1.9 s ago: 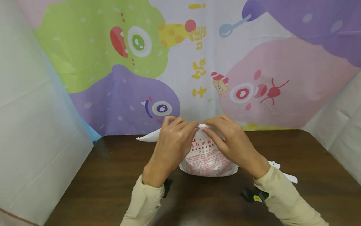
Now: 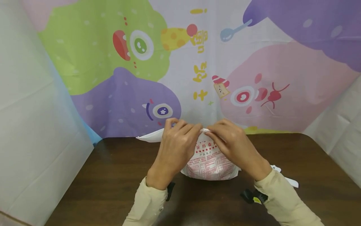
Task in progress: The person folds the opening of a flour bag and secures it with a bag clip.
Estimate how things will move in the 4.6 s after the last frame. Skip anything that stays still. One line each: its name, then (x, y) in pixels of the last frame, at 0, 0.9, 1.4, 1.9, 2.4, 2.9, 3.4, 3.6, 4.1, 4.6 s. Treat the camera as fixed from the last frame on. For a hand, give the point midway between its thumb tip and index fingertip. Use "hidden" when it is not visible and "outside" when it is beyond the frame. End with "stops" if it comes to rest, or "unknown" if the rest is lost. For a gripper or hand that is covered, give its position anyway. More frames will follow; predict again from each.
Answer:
right hand: (203, 133) (205, 134) (207, 136) (212, 137) (214, 137) (218, 138) (219, 139) (220, 139) (220, 139) (223, 139)

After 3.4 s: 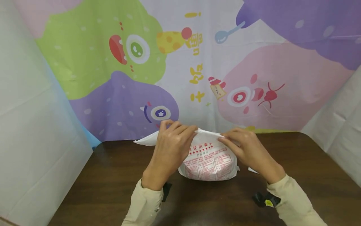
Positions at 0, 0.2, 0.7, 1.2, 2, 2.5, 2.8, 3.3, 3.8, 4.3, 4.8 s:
right hand: (216, 140) (217, 140) (217, 140) (220, 140) (223, 140) (226, 140) (227, 140) (227, 140) (229, 140) (231, 140) (232, 138)

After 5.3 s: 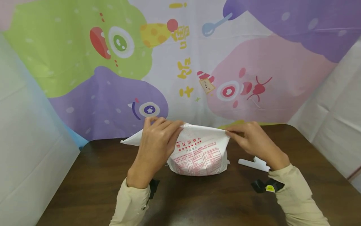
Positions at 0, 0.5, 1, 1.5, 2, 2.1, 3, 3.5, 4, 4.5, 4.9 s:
right hand: (221, 133) (221, 134) (221, 134) (221, 134) (220, 135) (220, 134) (239, 137) (248, 157) (250, 159) (252, 160) (255, 164)

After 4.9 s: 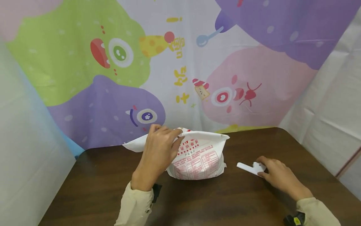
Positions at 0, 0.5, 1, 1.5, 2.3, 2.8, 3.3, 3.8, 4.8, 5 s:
white plastic bag clip: (256, 169) (259, 169) (260, 170) (262, 173) (263, 168) (260, 164) (257, 160) (255, 163) (243, 160) (241, 161)
right hand: (251, 165) (254, 167) (255, 167) (255, 169) (258, 165) (254, 162) (253, 160) (249, 163) (242, 163) (241, 164)

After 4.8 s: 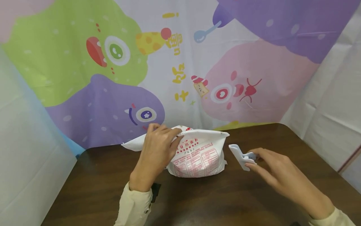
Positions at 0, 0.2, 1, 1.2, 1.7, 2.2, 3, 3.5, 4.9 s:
white plastic bag clip: (243, 158) (241, 159) (226, 163) (224, 149) (209, 124) (189, 119) (188, 120) (188, 118) (192, 127)
right hand: (242, 160) (241, 162) (227, 165) (226, 152) (214, 129) (197, 127) (194, 124) (192, 123) (203, 131)

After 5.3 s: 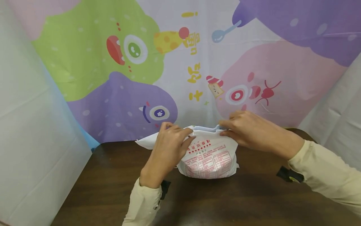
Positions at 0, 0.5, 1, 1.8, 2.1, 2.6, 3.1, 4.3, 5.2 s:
left hand: (191, 135) (187, 136) (189, 135) (189, 135) (190, 134) (191, 133) (189, 133) stops
right hand: (219, 133) (216, 131) (217, 132) (220, 134) (222, 135) (220, 135) (219, 135) (213, 127) (210, 134)

